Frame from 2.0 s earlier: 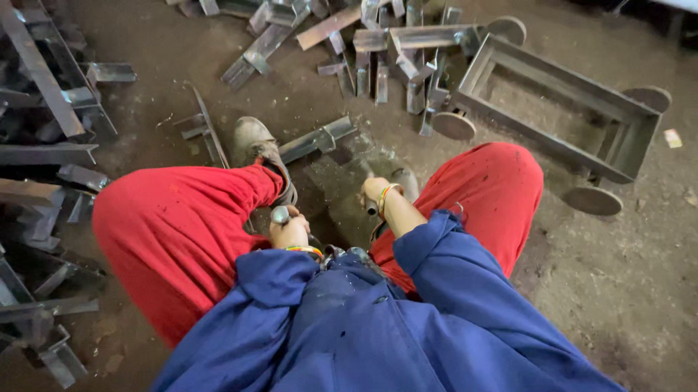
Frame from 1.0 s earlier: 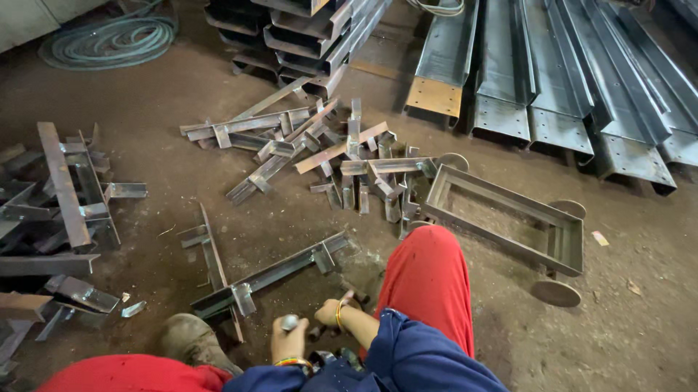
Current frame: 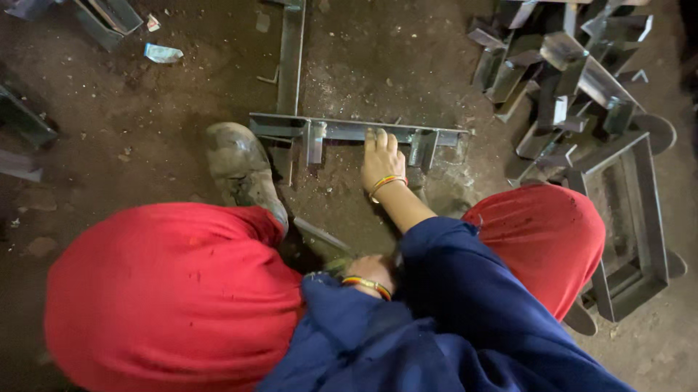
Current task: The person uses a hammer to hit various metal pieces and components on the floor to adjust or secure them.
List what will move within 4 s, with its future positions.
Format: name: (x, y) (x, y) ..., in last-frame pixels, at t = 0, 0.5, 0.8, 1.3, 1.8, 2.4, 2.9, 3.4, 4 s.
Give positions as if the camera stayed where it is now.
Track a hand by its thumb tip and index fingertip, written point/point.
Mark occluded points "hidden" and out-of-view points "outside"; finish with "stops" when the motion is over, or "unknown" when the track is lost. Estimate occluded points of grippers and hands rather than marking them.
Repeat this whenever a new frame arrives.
steel hammer with metal handle: (411, 235) (409, 248) (409, 248) (409, 248) (409, 248) (409, 248) (416, 247) (445, 263) (697, 330)
steel drill-bit chisel: hidden hidden hidden hidden hidden hidden (423, 281) (411, 263) (337, 208)
angle-iron bar with two welded tabs: (358, 132) (360, 139) (359, 137) (358, 121) (356, 124) (343, 160) (336, 159) stops
left hand: (387, 272)/(383, 270) (394, 278)/(388, 271) (397, 280)/(390, 273) (400, 287)/(389, 282) (399, 282)/(391, 273) (407, 275)/(396, 272) (417, 296)/(404, 282) (421, 268)/(402, 261) (344, 190)/(346, 199)
right hand: (371, 158)/(373, 131) (364, 158)/(368, 130) (367, 156)/(371, 126) (363, 129)/(364, 110) (355, 131)/(362, 125) (345, 152)/(355, 146) (398, 219)/(424, 210) (441, 240)/(441, 250) (672, 273)/(658, 283)

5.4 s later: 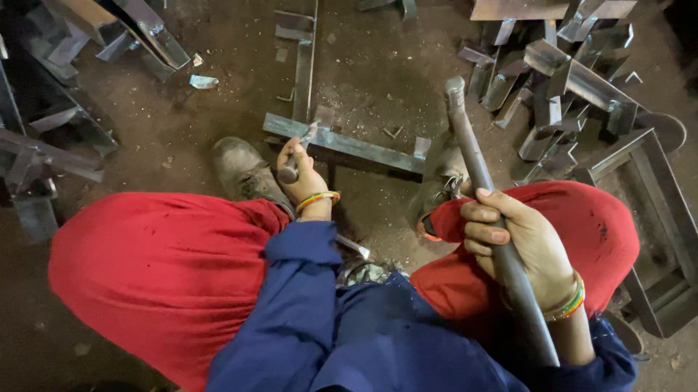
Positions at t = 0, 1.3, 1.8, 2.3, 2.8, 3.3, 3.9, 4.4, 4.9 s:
steel hammer with metal handle: (493, 218) (487, 224) (561, 212) (666, 228) (640, 198) (647, 205) (640, 211) (639, 213) (647, 219)
steel drill-bit chisel: (298, 154) (327, 164) (344, 166) (395, 171) (406, 162) (393, 166) (390, 160) (399, 153) (406, 165)
left hand: (298, 147)/(296, 142) (332, 159)/(323, 151) (344, 163)/(338, 156) (392, 176)/(389, 166) (401, 174)/(400, 164) (389, 172)/(387, 163) (382, 167)/(376, 157) (389, 160)/(384, 150) (398, 173)/(396, 164)
right hand: (486, 193)/(470, 190) (477, 202)/(462, 200) (564, 206)/(548, 195) (690, 205)/(665, 195) (663, 200)/(629, 184) (673, 212)/(636, 190) (669, 211)/(641, 190) (673, 217)/(636, 197) (678, 219)/(643, 192)

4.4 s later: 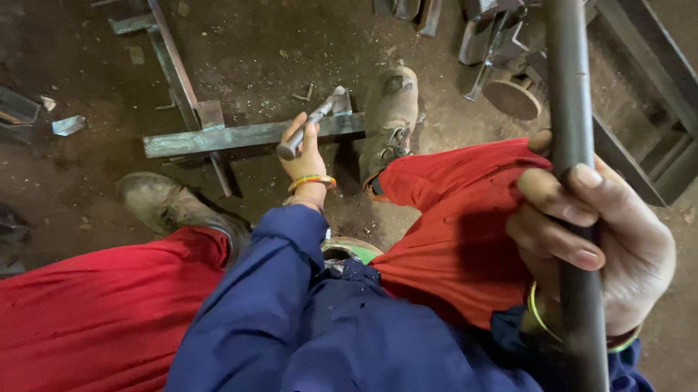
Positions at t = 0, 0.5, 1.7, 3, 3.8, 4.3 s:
steel hammer with metal handle: (573, 152) (584, 165) (510, 230) (548, 223) (529, 224) (533, 211)
steel drill-bit chisel: (312, 122) (327, 130) (236, 173) stops
angle-iron bar with two welded tabs: (256, 135) (256, 135) (256, 135) (270, 167) (272, 156) (273, 156)
left hand: (311, 127)/(302, 118) (330, 136)/(324, 126) (259, 178)/(261, 178) (281, 152)/(286, 162) (283, 151)/(290, 166) (286, 159)/(291, 161)
right hand: (603, 171)/(555, 148) (609, 174)/(562, 142) (520, 215)/(489, 204) (574, 249)/(529, 223) (558, 244)/(513, 221) (564, 242)/(522, 221)

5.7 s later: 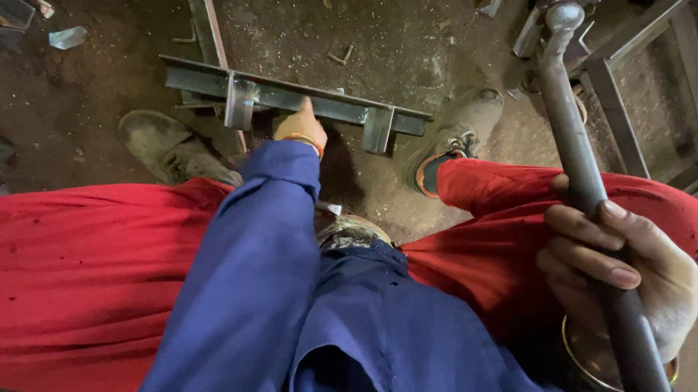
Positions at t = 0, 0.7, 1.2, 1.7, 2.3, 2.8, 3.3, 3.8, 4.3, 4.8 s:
steel hammer with metal handle: (589, 196) (591, 178) (595, 191) (523, 200) (526, 190) (526, 157) (535, 213) (516, 265) (545, 279) (526, 260)
steel drill-bit chisel: (250, 110) (250, 110) (250, 110) (250, 110) (250, 110) (249, 97) (270, 139) (275, 168) (242, 122) (246, 101)
angle-iron bar with two welded tabs: (297, 98) (290, 97) (287, 95) (277, 85) (270, 78) stops
left hand: (314, 123)/(302, 103) (317, 86)/(314, 86) (311, 104)/(308, 88) (311, 99)/(308, 75) (268, 112)/(269, 125) (254, 96)/(251, 99) (260, 128)/(260, 133) (299, 131)/(292, 121) (268, 75)/(261, 58) (275, 67)/(258, 47)
right hand: (617, 206)/(569, 185) (622, 200)/(568, 177) (619, 192)/(567, 173) (553, 217)/(497, 198) (567, 221)/(506, 197) (572, 200)/(505, 177) (567, 215)/(507, 194) (513, 220)/(476, 213) (546, 232)/(508, 225) (527, 220)/(487, 212)

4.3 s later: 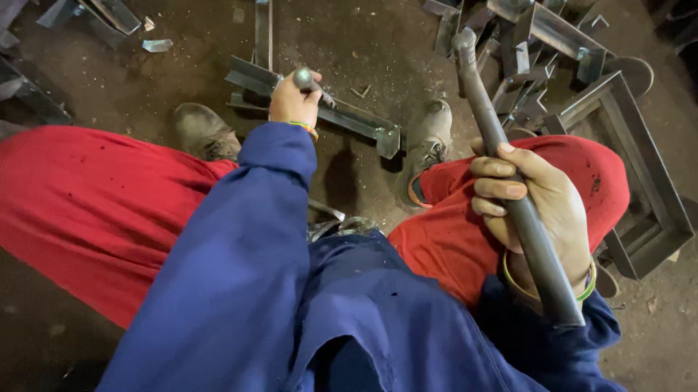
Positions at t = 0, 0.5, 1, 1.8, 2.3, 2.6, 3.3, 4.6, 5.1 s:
steel hammer with metal handle: (510, 185) (490, 147) (486, 141) (490, 143) (490, 137) (492, 136) (494, 137) (491, 143) (477, 160)
steel drill-bit chisel: (313, 87) (317, 82) (313, 81) (310, 79) (325, 79) (333, 85) (331, 92) (269, 110) (303, 130)
left hand: (317, 91)/(315, 78) (322, 88)/(315, 72) (319, 86)/(312, 70) (317, 86)/(312, 69) (331, 89)/(325, 74) (341, 91)/(334, 76) (334, 98)/(329, 86) (268, 105)/(260, 103) (300, 131)/(298, 128)
right hand: (508, 149)/(485, 147) (496, 142)/(471, 139) (494, 141)/(469, 136) (491, 142)/(474, 141) (494, 143)/(471, 139) (496, 142)/(468, 136) (494, 141)/(468, 136) (492, 138)/(480, 138) (472, 135)/(450, 134)

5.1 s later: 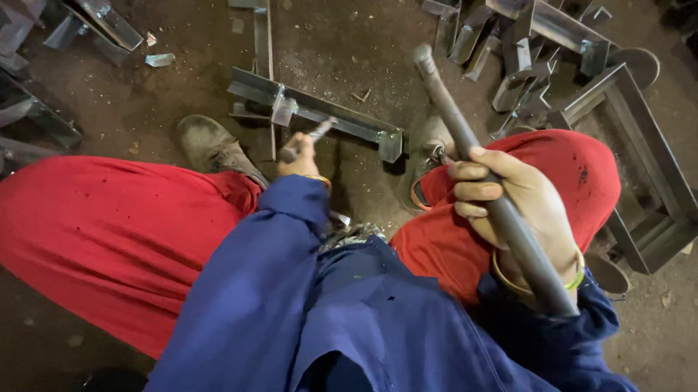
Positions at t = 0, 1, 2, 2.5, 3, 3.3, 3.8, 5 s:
steel hammer with metal handle: (489, 185) (363, 205) (352, 189) stops
steel drill-bit chisel: (306, 139) (301, 166) (245, 121) (254, 129) (312, 161) (326, 159) (356, 154) outside
angle-iron bar with two welded tabs: (316, 111) (316, 111) (316, 111) (316, 111) (316, 111) (316, 111) (321, 116) (378, 51)
left hand: (304, 140)/(302, 137) (300, 159)/(297, 161) (247, 119)/(226, 117) (255, 128)/(241, 122) (301, 181)/(286, 182) (296, 153)/(296, 152) (212, 82)/(240, 86) outside
right hand: (480, 149)/(457, 148) (384, 217)/(381, 203) (340, 230)/(336, 220) (310, 206)/(314, 201) (310, 176)/(309, 189) (347, 186)/(347, 193) (365, 163)/(377, 160) outside

